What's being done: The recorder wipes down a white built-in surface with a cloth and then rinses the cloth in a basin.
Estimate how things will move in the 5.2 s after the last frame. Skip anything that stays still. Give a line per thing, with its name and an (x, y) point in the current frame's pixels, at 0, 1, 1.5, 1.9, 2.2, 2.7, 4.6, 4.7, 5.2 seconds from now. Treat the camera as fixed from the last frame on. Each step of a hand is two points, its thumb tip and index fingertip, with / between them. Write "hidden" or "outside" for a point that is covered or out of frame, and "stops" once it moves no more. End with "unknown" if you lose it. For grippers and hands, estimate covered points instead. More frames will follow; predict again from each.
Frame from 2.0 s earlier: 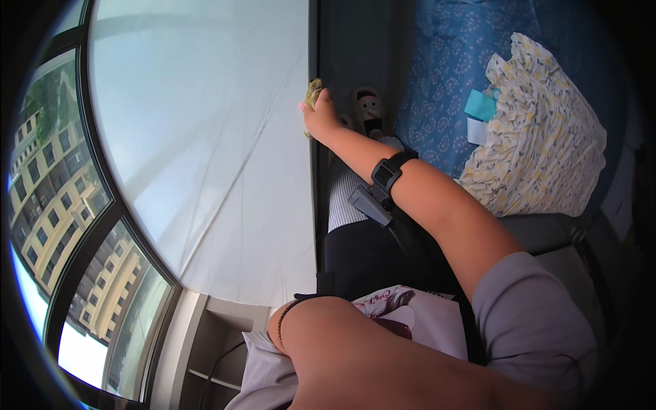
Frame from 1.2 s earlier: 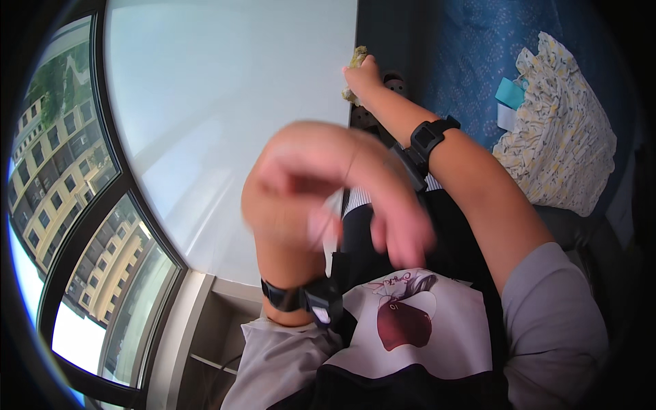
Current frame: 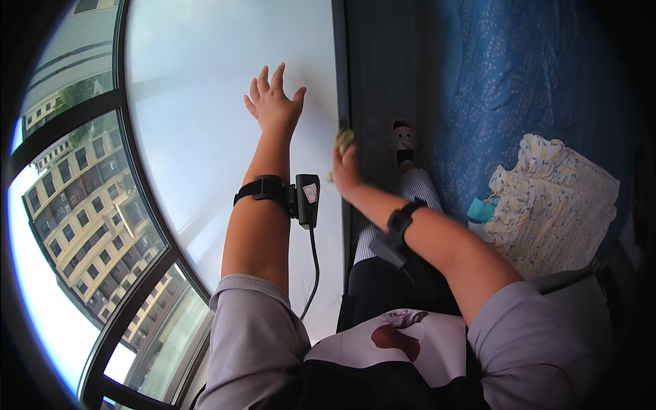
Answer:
yellow-green cleaning cloth: (343, 143) (352, 64) outside outside outside hidden hidden hidden outside
left hand: (301, 88)/(282, 64) (290, 7)/outside outside outside outside outside (520, 48)/(519, 62) (532, 52)/(530, 65) (548, 60)/(548, 71)
right hand: (331, 146)/(341, 142) (340, 60)/(353, 64) outside outside outside unknown

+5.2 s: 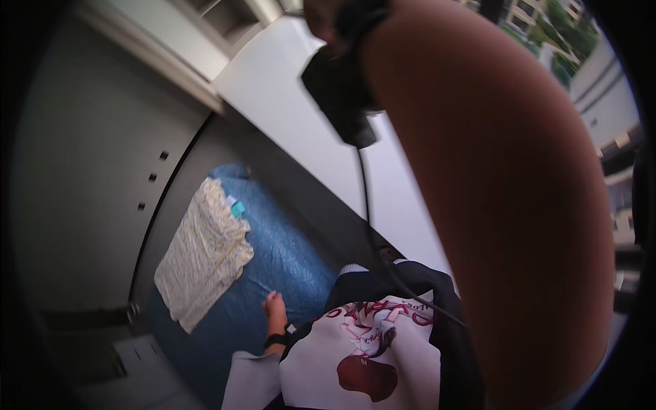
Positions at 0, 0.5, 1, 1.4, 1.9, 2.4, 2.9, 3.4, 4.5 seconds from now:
yellow-green cleaning cloth: (466, 150) (408, 121) (340, 98) (202, 109) (133, 150) (124, 183) (115, 227) (113, 263) (108, 320)
left hand: (280, 288)/(276, 286) (277, 312)/(281, 314) (184, 224)/(183, 222) (156, 130)/(158, 132) (126, 159)/(128, 153) (120, 193)/(121, 188) (114, 235)/(116, 234) (113, 270)/(115, 271) (107, 324)/(108, 323)
right hand: (379, 48)/(374, 47) (408, 98)/(405, 100) (341, 84)/(343, 87) (198, 110)/(198, 111) (125, 146)/(129, 150) (114, 187)/(119, 189) (110, 225)/(114, 225) (110, 262)/(111, 261) (101, 317)/(101, 319)

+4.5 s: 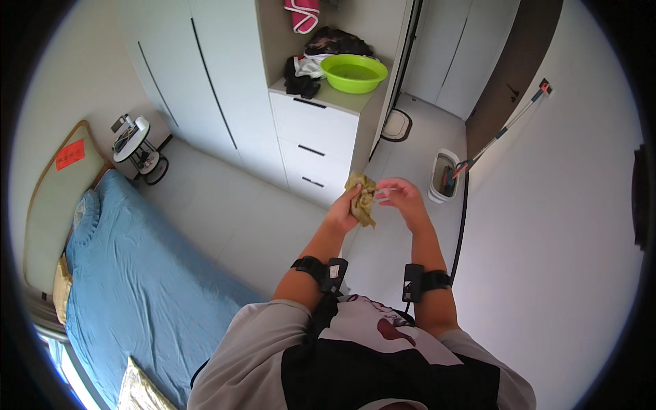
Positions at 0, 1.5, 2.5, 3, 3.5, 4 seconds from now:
yellow-green cleaning cloth: (361, 199) (347, 89) (350, 94) (350, 96) (349, 91) (349, 83)
left hand: (356, 181)/(364, 181) (347, 88)/(333, 85) (345, 91)/(342, 87) (348, 100)/(345, 98) (339, 91)/(335, 93) (348, 71)/(347, 74)
right hand: (385, 191)/(379, 183) (362, 75)/(353, 72) (358, 86)/(352, 83) (362, 92)/(358, 92) (353, 80)/(353, 81) (346, 85)/(345, 82)

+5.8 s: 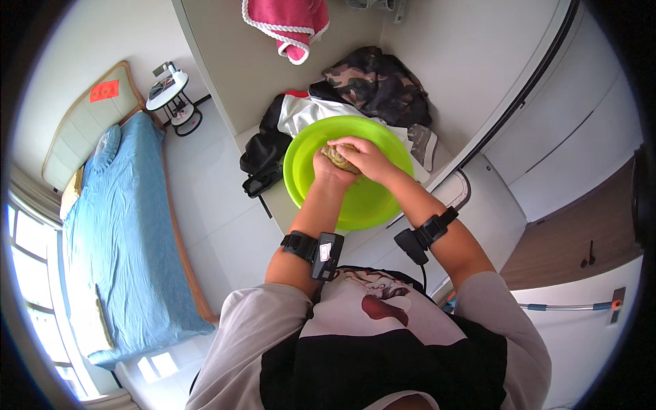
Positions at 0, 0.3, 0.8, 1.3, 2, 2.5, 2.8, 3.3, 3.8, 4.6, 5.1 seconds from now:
yellow-green cleaning cloth: (341, 158) (343, 156) (348, 156) (351, 153) (350, 167) (347, 162) (342, 147) (339, 143) (351, 160) (348, 146) (347, 139)
left hand: (323, 140)/(340, 127) (331, 142)/(346, 132) (338, 150)/(355, 140) (342, 149)/(361, 140) (344, 154)/(359, 145) (345, 155)/(362, 146) (322, 127)/(346, 121) (323, 128)/(345, 119) (340, 137)/(359, 129) unknown
right hand: (342, 151)/(330, 142) (335, 154)/(339, 145) (340, 153)/(338, 151) (336, 151)/(343, 153) (336, 150)/(341, 154) (337, 143)/(344, 154) (362, 117)/(342, 125) (342, 139)/(335, 124) (340, 159)/(340, 152) (322, 142)/(334, 144) (323, 98)/(329, 126)

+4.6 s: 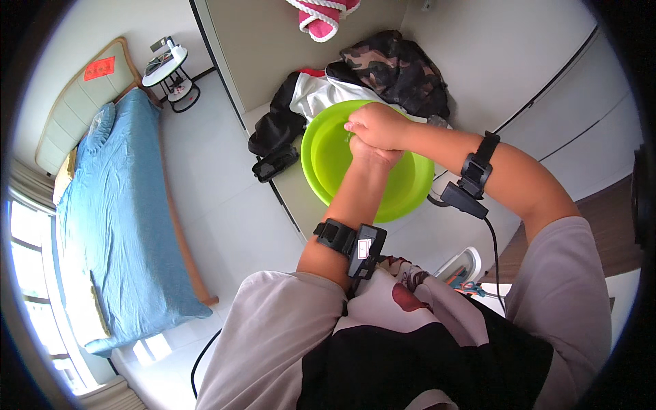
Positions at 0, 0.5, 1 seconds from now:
yellow-green cleaning cloth: (374, 132) (371, 124) (469, 128)
right hand: (347, 126)/(358, 128) (353, 80)/(355, 109) (470, 125)/(465, 119)

